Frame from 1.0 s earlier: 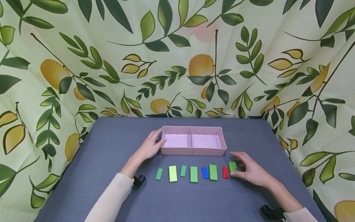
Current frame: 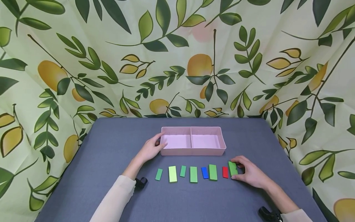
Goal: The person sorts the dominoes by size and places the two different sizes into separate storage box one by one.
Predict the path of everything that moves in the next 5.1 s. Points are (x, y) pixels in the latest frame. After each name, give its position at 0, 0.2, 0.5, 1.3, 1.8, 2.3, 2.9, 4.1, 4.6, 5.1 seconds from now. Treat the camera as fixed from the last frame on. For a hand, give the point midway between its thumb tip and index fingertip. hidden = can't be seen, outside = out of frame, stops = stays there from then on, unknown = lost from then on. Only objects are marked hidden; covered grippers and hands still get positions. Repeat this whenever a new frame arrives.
large green domino: (233, 170) (233, 170) (234, 169) (233, 156) (228, 147) (220, 140) (208, 136) (197, 141) stops
right hand: (233, 170) (233, 170) (233, 170) (232, 158) (228, 149) (220, 141) (208, 137) (196, 142) (195, 142) (200, 138)

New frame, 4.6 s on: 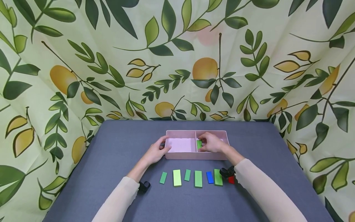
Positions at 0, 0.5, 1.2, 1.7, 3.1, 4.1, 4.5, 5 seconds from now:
large green domino: (218, 177) (218, 177) (218, 177) (218, 177) (219, 176) (216, 156) (213, 150) (210, 143)
right hand: (200, 146) (205, 141) (211, 150) (215, 164) (218, 178) (216, 158) (213, 151) (210, 143)

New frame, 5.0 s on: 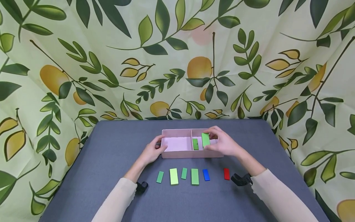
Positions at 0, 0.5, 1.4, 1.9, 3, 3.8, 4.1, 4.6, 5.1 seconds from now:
right hand: (206, 141) (202, 140) (201, 144) (200, 144) (201, 147) (196, 164) (194, 167) (192, 178) (192, 180)

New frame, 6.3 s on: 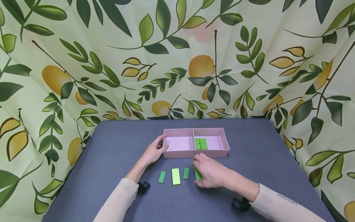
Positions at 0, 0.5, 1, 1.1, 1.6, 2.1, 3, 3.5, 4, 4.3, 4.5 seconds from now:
large green domino: (198, 174) (202, 153) (206, 140) (207, 138) (209, 138) (210, 141) stops
right hand: (196, 176) (200, 155) (205, 140) (205, 139) (207, 140) (208, 144) (203, 141) (201, 140) (195, 148) (187, 157) (184, 162)

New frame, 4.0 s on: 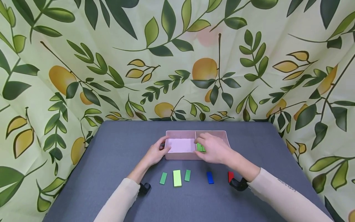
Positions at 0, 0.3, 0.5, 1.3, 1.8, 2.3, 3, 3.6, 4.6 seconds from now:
large lime-green domino: (177, 178) (177, 178) (177, 178) (177, 178) (177, 180) (179, 180) (190, 175) (203, 155) (216, 140)
right hand: (197, 150) (189, 158) (185, 164) (175, 183) (174, 185) (177, 185) (187, 177) (200, 158) (215, 143)

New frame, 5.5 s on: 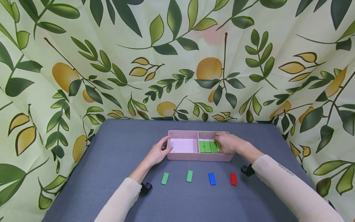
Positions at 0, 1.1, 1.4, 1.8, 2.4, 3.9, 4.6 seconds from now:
left hand: (173, 143) (173, 143) (173, 142) (173, 143) (173, 142) (164, 143) (169, 170)
right hand: (218, 148) (228, 143) (234, 145) (236, 148) (232, 148) stops

